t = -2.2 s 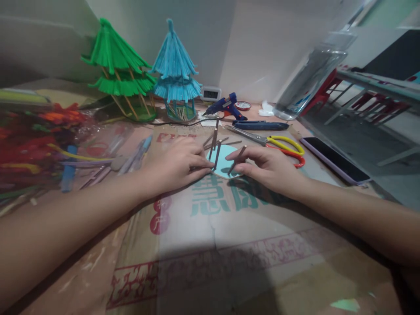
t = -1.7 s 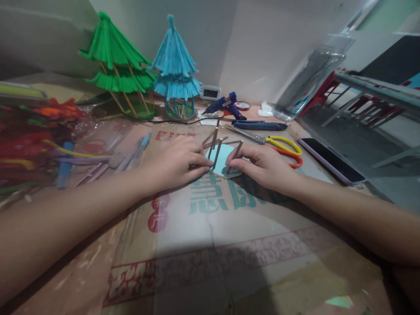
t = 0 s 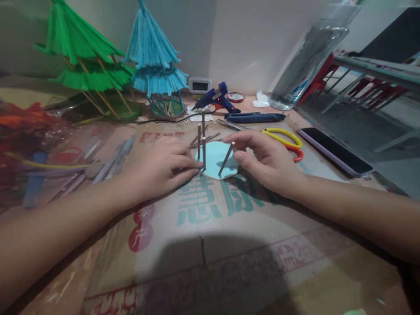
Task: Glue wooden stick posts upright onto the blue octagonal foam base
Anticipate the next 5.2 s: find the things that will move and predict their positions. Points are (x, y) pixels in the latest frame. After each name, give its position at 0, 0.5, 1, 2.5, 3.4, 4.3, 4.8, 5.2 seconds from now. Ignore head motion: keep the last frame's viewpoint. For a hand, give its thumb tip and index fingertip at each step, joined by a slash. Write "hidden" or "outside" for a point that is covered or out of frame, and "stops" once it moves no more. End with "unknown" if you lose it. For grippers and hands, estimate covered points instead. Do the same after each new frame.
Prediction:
blue octagonal foam base with wooden posts: (217, 160) (217, 160) (217, 159) (222, 164) (205, 171) (205, 171) (205, 166) (205, 166)
left hand: (200, 171)/(201, 171) (200, 170)/(203, 169) (199, 170)/(203, 169) (186, 166)/(200, 162) (186, 152)/(183, 148) (179, 162)/(188, 160) (172, 165)/(181, 158) (185, 170)/(190, 158)
right hand: (232, 153)/(224, 137) (232, 167)/(218, 141) (231, 170)/(218, 136) (235, 146)/(232, 144) (230, 208)/(222, 206) (222, 181)/(216, 151) (222, 172)/(219, 150) (221, 175)/(216, 154)

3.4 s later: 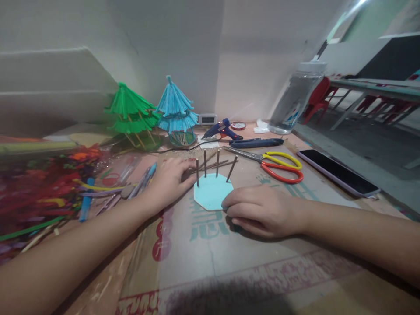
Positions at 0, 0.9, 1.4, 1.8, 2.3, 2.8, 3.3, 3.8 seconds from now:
blue octagonal foam base with wooden posts: (213, 192) (213, 192) (213, 187) (214, 187) (215, 184) (215, 181) stops
left hand: (197, 175)/(195, 172) (191, 184)/(199, 183) (186, 187)/(193, 181) (197, 191)/(200, 181) (206, 187)/(202, 167) stops
right hand: (235, 224)/(228, 223) (229, 201)/(222, 175) (229, 193)/(225, 174) (228, 195)/(223, 177) (228, 196)/(223, 171) (230, 193)/(224, 167) stops

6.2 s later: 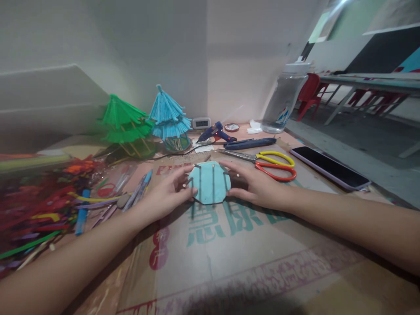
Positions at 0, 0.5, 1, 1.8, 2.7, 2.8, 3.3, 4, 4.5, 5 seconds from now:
blue octagonal foam base with wooden posts: (209, 183) (209, 183) (210, 183) (209, 184) (206, 193) (204, 193) (204, 193) (204, 193) (207, 192) (209, 193)
left hand: (201, 190)/(202, 170) (200, 189)/(200, 171) (200, 189)/(202, 167) (200, 189)/(197, 166) (194, 178)/(189, 173) (193, 178)/(190, 174) (188, 177)/(185, 183) (182, 177)/(187, 167) (200, 193)/(189, 157) (202, 196)/(195, 165)
right hand: (226, 194)/(216, 161) (226, 193)/(215, 162) (227, 192)/(216, 162) (225, 197)/(214, 165) (226, 202)/(222, 193) (227, 213)/(218, 202) (228, 217)/(220, 210) (229, 214)/(221, 208) (245, 192)/(235, 192) (229, 141)/(217, 142)

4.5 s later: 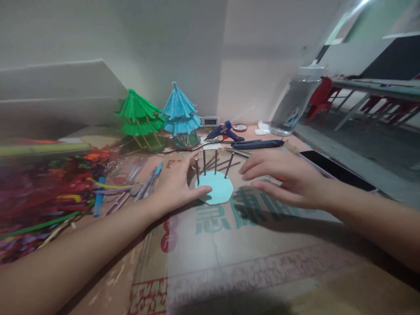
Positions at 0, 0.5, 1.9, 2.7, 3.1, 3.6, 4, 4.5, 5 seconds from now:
left hand: (208, 187)/(199, 153) (209, 190)/(204, 161) unknown
right hand: (254, 187)/(244, 187) (240, 139)/(228, 140) (232, 148)/(216, 149) (231, 160)/(225, 157) (225, 160)/(228, 161) (224, 160)/(227, 161) (224, 159)/(226, 161) (234, 149)/(231, 151) (227, 160)/(226, 160)

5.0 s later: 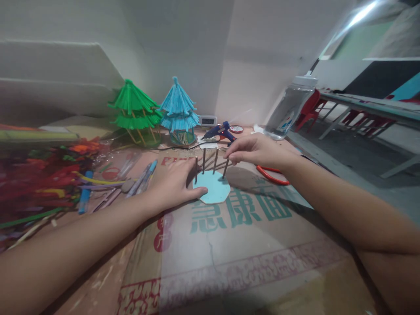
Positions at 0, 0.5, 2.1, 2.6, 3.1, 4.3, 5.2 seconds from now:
right hand: (227, 159)/(225, 160) (226, 158)/(226, 159) (231, 156)/(222, 153) (234, 178)/(232, 165) (223, 177)/(226, 175) (220, 179)/(219, 178) (221, 182)/(217, 179)

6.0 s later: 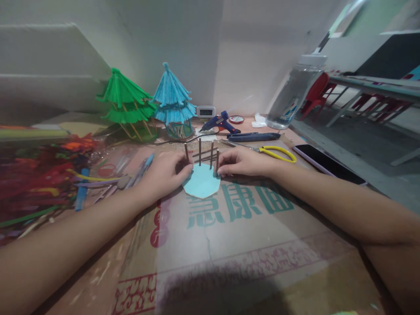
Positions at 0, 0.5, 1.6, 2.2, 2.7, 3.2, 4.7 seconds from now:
blue octagonal foam base with wooden posts: (201, 180) (201, 180) (207, 183) (222, 180) (217, 184) (217, 178) (217, 177)
left hand: (193, 166)/(190, 168) (193, 167)/(191, 168) (194, 170)/(194, 171) (204, 182)/(201, 183) (204, 184)/(197, 185) (200, 179)/(198, 179) (198, 174)/(197, 176)
right hand: (217, 174)/(220, 175) (217, 174)/(219, 176) (247, 171)/(235, 166) (234, 174)/(226, 162) (231, 181)/(224, 165) (231, 174)/(225, 159) (234, 176)/(226, 158)

